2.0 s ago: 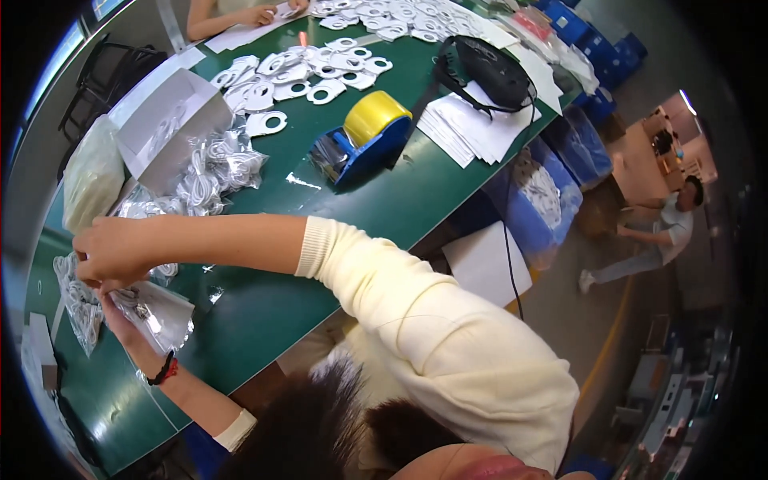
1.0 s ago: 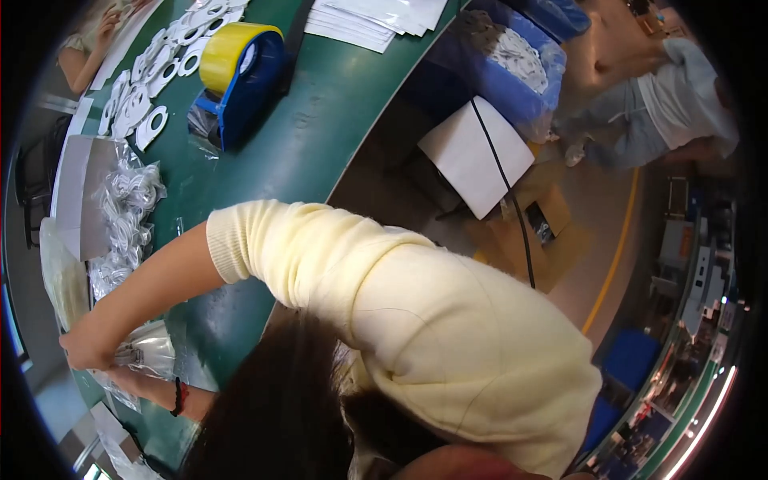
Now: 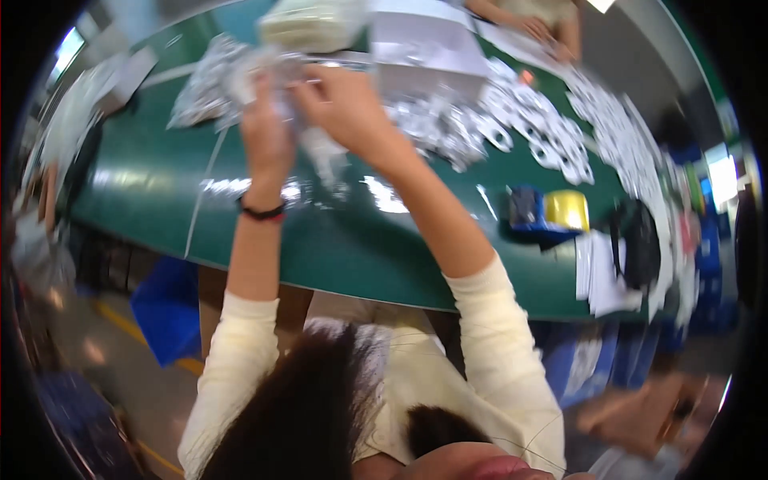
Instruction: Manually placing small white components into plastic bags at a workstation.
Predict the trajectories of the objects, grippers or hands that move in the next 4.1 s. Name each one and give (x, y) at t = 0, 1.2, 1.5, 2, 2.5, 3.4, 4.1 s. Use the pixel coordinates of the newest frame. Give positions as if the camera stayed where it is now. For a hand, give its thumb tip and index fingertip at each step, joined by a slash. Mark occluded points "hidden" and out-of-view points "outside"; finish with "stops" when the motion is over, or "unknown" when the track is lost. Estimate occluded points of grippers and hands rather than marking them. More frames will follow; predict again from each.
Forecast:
coiled white cable in a small clear bag: (266, 82) (368, 50) (368, 68) (373, 62) (372, 49) (336, 41) (318, 65)
left hand: (257, 81)/(276, 71) (256, 85)/(228, 76) (329, 50)/(334, 67) (360, 61)/(364, 61) (348, 38)/(353, 35) outside (321, 28)/(326, 18)
right hand: (293, 90)/(301, 86) (374, 42)/(366, 40) (371, 71)/(366, 62) (397, 70)/(399, 50) (380, 78)/(388, 58) (352, 9)/outside (336, 22)/(331, 11)

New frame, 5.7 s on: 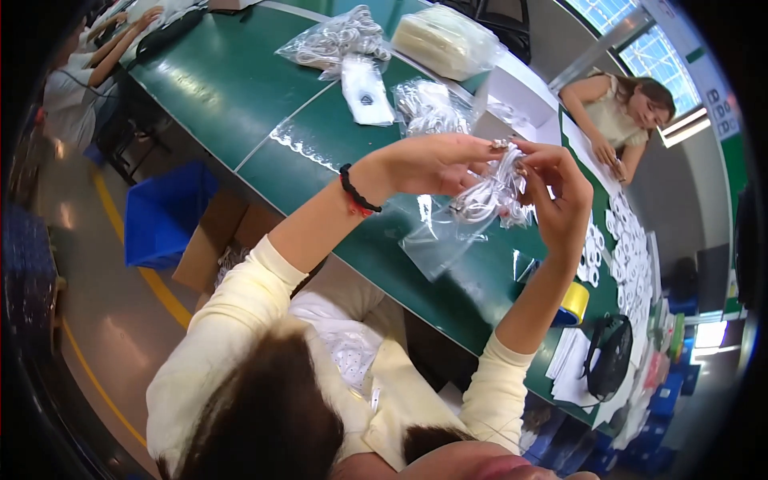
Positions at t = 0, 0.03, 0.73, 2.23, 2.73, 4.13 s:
coiled white cable in a small clear bag: (482, 198) (476, 193) (476, 160) (477, 154) (478, 161) (484, 177)
left hand: (494, 143)/(513, 166) (493, 142)/(512, 165) (492, 129)/(502, 130) (484, 132)/(486, 120) (484, 131)/(494, 127) (487, 147)/(494, 135)
right hand: (527, 169)/(526, 163) (525, 170)/(525, 164) (506, 166)/(510, 157) (487, 160)/(493, 156) (498, 151)/(504, 150) (510, 158)/(508, 159)

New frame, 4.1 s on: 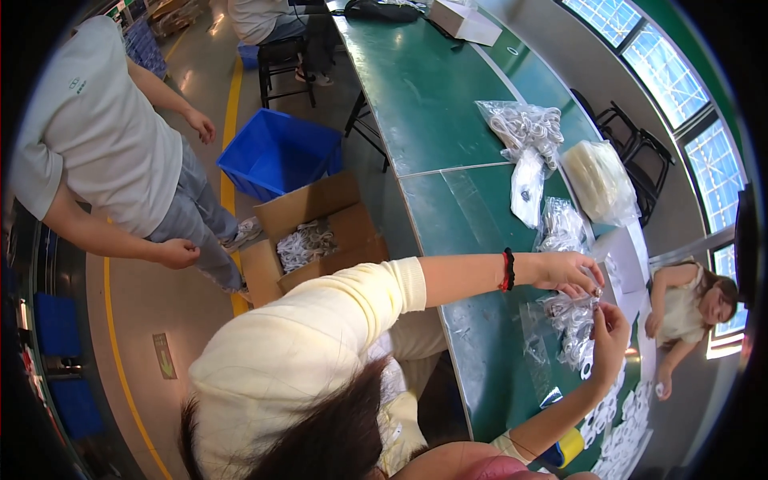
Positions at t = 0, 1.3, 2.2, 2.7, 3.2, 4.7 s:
coiled white cable in a small clear bag: (574, 312) (575, 160) (589, 297) (578, 292) (580, 292) (583, 301)
left hand: (592, 291)/(600, 284) (591, 205)/(589, 170) (592, 287)/(593, 291) (588, 279)/(590, 284) (588, 287)/(591, 286) (588, 288)/(591, 285)
right hand: (599, 308)/(596, 308) (643, 313)/(641, 307) (622, 298)/(620, 294) (608, 295)/(615, 289) (603, 293)/(605, 287) (608, 293)/(612, 290)

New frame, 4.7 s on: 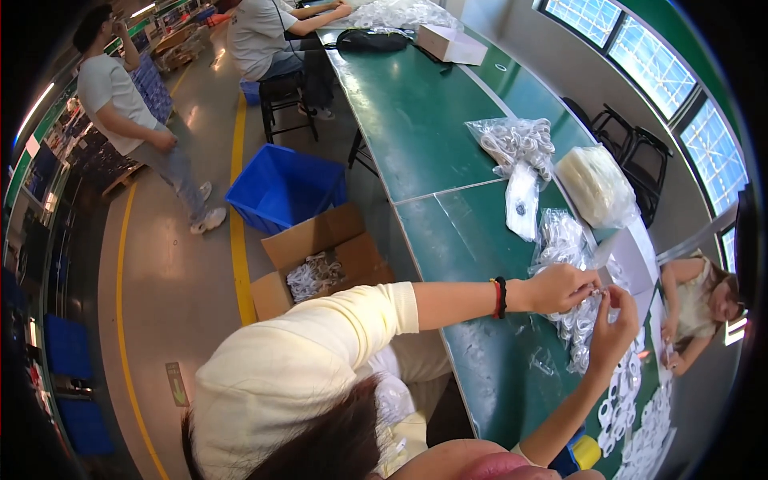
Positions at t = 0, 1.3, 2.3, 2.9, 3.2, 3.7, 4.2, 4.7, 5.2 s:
coiled white cable in a small clear bag: (586, 306) (562, 241) (572, 248) (577, 295) (580, 295) (577, 297) (576, 307) (579, 299) (582, 282)
left hand: (590, 292)/(592, 289) (567, 205)/(566, 207) (572, 218)/(571, 221) (590, 261)/(589, 255) (589, 273)/(592, 268) (587, 265)/(593, 264) (587, 267)/(597, 264) (588, 273)/(588, 272) (584, 255)/(589, 233)
right hand: (611, 294)/(615, 291) (552, 296)/(552, 290) (570, 304)/(567, 292) (604, 287)/(601, 289) (612, 290)/(608, 294) (610, 290)/(609, 285) (613, 302)/(613, 290) (611, 295)/(608, 289) (581, 297)/(576, 291)

